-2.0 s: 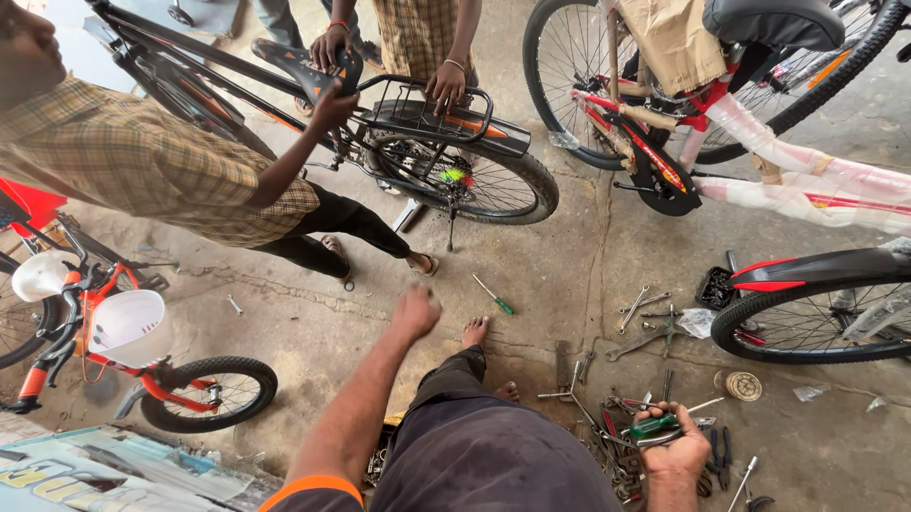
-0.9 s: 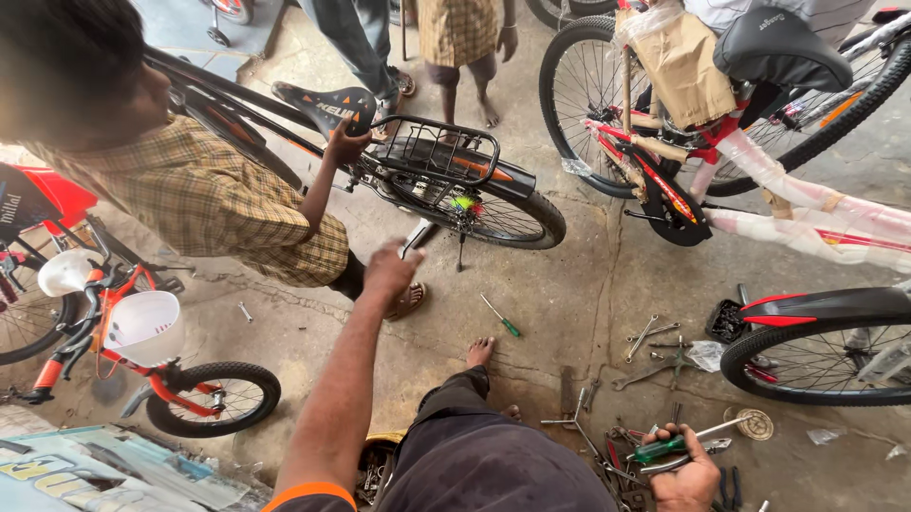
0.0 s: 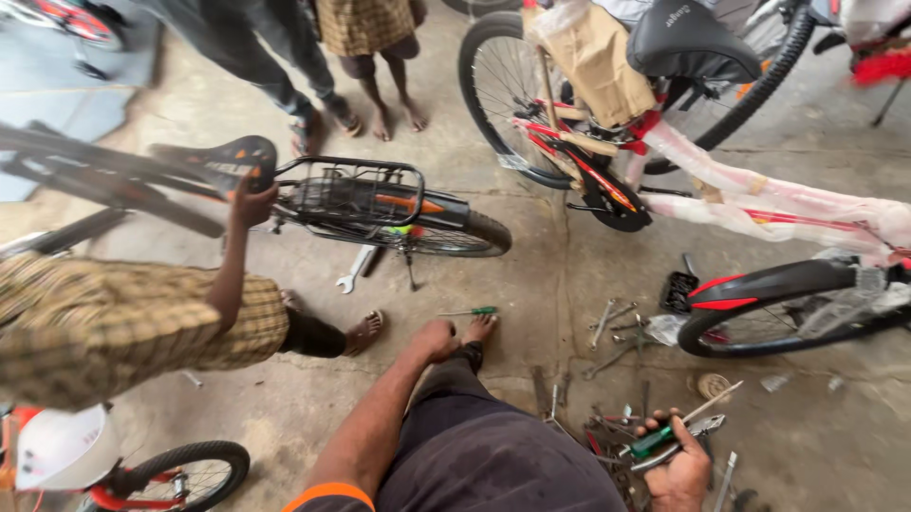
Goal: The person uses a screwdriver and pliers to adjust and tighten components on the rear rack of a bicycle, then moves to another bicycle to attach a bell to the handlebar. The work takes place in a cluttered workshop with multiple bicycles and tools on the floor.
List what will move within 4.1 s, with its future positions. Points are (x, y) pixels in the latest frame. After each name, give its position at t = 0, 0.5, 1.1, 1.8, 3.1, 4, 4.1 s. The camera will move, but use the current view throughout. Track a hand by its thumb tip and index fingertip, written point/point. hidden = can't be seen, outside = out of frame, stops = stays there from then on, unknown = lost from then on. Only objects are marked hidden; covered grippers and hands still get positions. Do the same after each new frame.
red bicycle with wrapped frame and grey saddle: (690, 168) (690, 168) (690, 168) (690, 168) (672, 226) (782, 252) (759, 250)
long green-handled screwdriver: (676, 424) (784, 399) outside (731, 423) (686, 465) (772, 221) (759, 192)
metal pliers: (683, 442) (782, 417) outside (723, 446) (698, 478) (790, 229) (772, 203)
left hand: (462, 343)/(453, 336) (508, 256)/(500, 253) (471, 310)/(457, 307) (514, 205)/(513, 201) (520, 137)/(519, 141) (550, 206)/(541, 208) (542, 201)/(535, 204)
right hand: (681, 416)/(674, 409) (781, 390)/(779, 391) outside (721, 412)/(721, 409) (684, 458)/(683, 458) (762, 218)/(770, 216) (738, 199)/(752, 199)

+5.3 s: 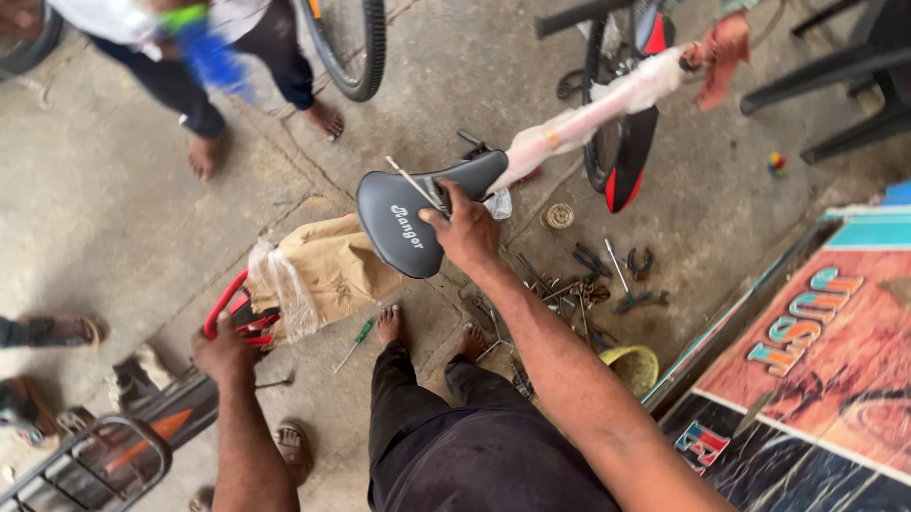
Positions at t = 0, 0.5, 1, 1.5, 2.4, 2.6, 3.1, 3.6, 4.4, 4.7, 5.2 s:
red bicycle with wrapped frame and grey saddle: (491, 178) (479, 169) (490, 157) (485, 174) (507, 183) (524, 174) (581, 146) (599, 141) (596, 172) (567, 189) (528, 214)
long green-handled screwdriver: (424, 192) (413, 168) hidden hidden (874, 144) (894, 133) hidden hidden hidden hidden (837, 196)
metal pliers: (441, 199) (431, 177) hidden hidden (890, 146) hidden hidden hidden hidden hidden (853, 200)
left hand: (230, 313)/(218, 323) (219, 278)/(201, 286) (377, 190)/(357, 189) (369, 208)/(367, 204) (373, 234)/(381, 228) (404, 210)/(405, 208) (416, 257)/(436, 262) (419, 249)/(420, 247) (429, 304)/(429, 289) (386, 324)/(395, 315) (319, 356)/(325, 345)
right hand: (419, 212)/(441, 180) (409, 189)/(430, 157) (533, 160)/(553, 151) outside (858, 160)/(900, 169) (865, 139)/(895, 152) (769, 55)/(792, 62) (764, 38)/(788, 38) (788, 62)/(814, 52) (822, 120)/(850, 109) (815, 225)/(858, 208)

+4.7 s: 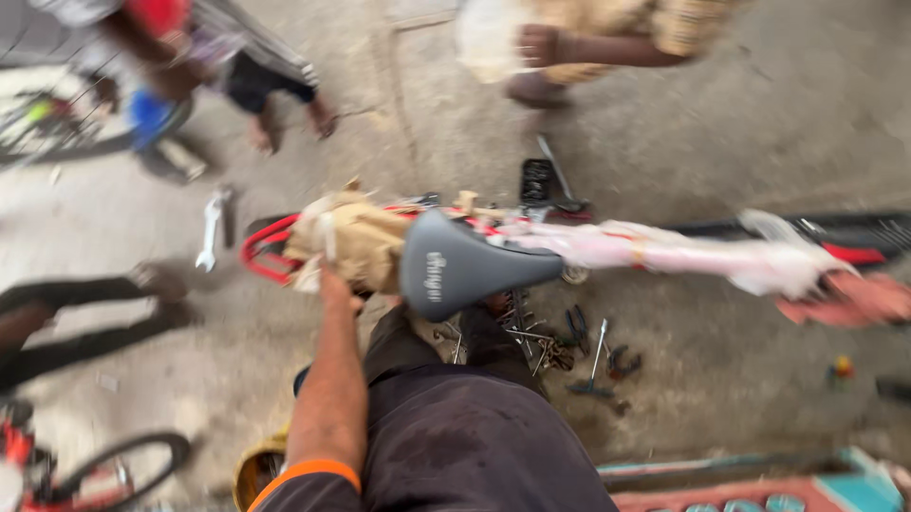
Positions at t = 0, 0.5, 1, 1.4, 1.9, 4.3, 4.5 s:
red bicycle with wrapped frame and grey saddle: (562, 249) (500, 248) (413, 242) (424, 259) (407, 280) hidden hidden
long green-handled screwdriver: hidden (787, 440) (692, 415) (732, 431) (727, 417) hidden hidden
metal pliers: hidden (798, 456) (706, 429) (744, 448) (739, 428) hidden hidden
left hand: (320, 254)/(342, 252) (252, 241)/(271, 236) (184, 243)/(209, 233) (228, 290)/(247, 305) (282, 280)/(254, 239) (344, 211)/(339, 213) (317, 198)/(320, 196)
right hand: (845, 361)/(887, 371) (743, 449)/(800, 467) (655, 437)/(686, 457) (707, 463)/(725, 472) (707, 445)/(747, 447) unknown

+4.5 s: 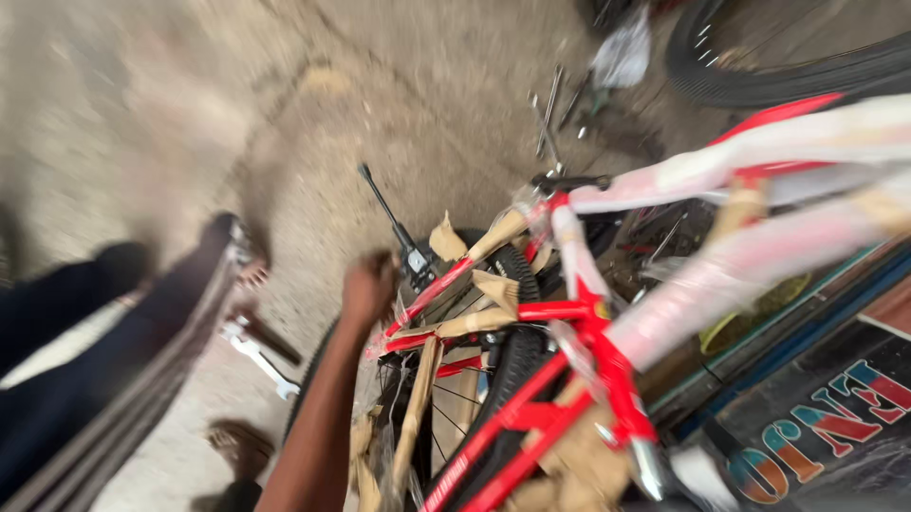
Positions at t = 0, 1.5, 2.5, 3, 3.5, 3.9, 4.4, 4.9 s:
red bicycle with wrapped frame and grey saddle: hidden (707, 400) (723, 483) (723, 483) (646, 342) (615, 286) (609, 381) (570, 456)
left hand: (395, 255)/(388, 246) outside/(444, 471) outside outside outside outside/(373, 489) outside outside

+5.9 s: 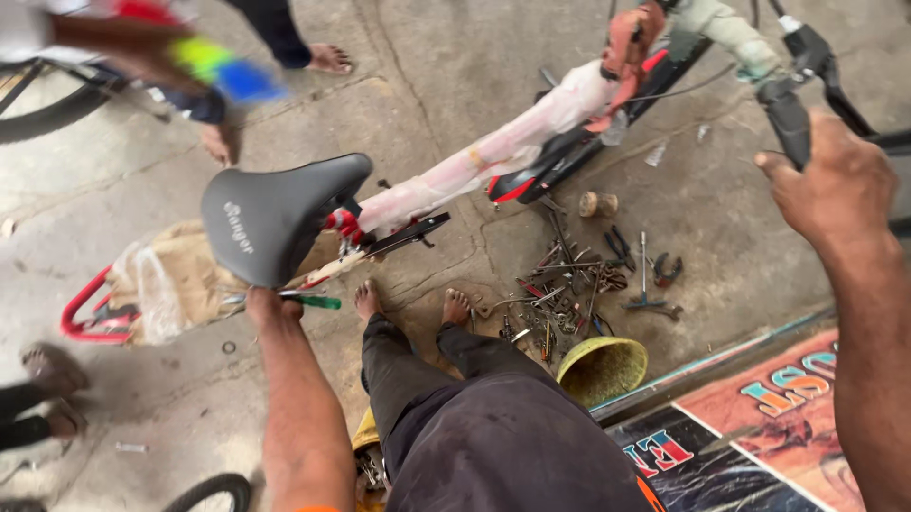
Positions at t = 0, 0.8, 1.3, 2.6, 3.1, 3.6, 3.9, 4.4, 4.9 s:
long green-handled screwdriver: (292, 299) (282, 382) (275, 446) hidden (444, 300) hidden hidden hidden hidden
metal pliers: hidden hidden (287, 400) hidden (448, 275) (439, 253) (457, 256) (453, 248) (448, 238)
left hand: (254, 269)/(260, 256) (386, 397)/(372, 403) (311, 398)/(292, 421) (334, 435)/(318, 431) (442, 298)/(436, 288) (418, 330)/(414, 326) (429, 318)/(426, 317) (420, 315)/(416, 313) (405, 262)/(406, 259)
right hand: (759, 165)/(808, 141) (511, 252)/(515, 235) (501, 395)/(501, 392) (491, 456)/(481, 446) (435, 281)/(431, 285) (446, 273)/(447, 265) (468, 272)/(468, 271) (426, 213)/(433, 207) (451, 308)/(466, 297)

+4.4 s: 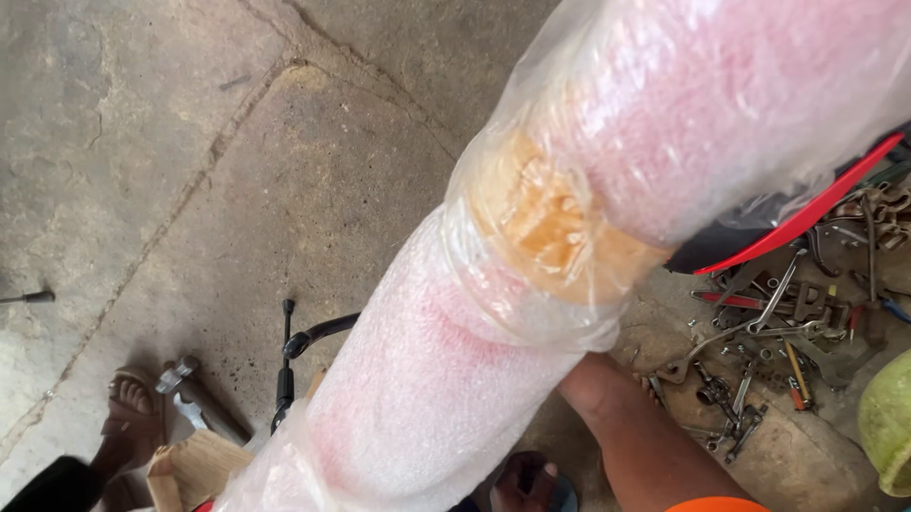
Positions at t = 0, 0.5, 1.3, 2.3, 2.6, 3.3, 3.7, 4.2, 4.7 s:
metal pliers: (564, 352) (554, 382) hidden hidden hidden hidden hidden hidden hidden
left hand: (548, 466)/(538, 459) (473, 507)/(473, 472) unknown
right hand: (475, 264)/(483, 245) outside/(654, 479) unknown

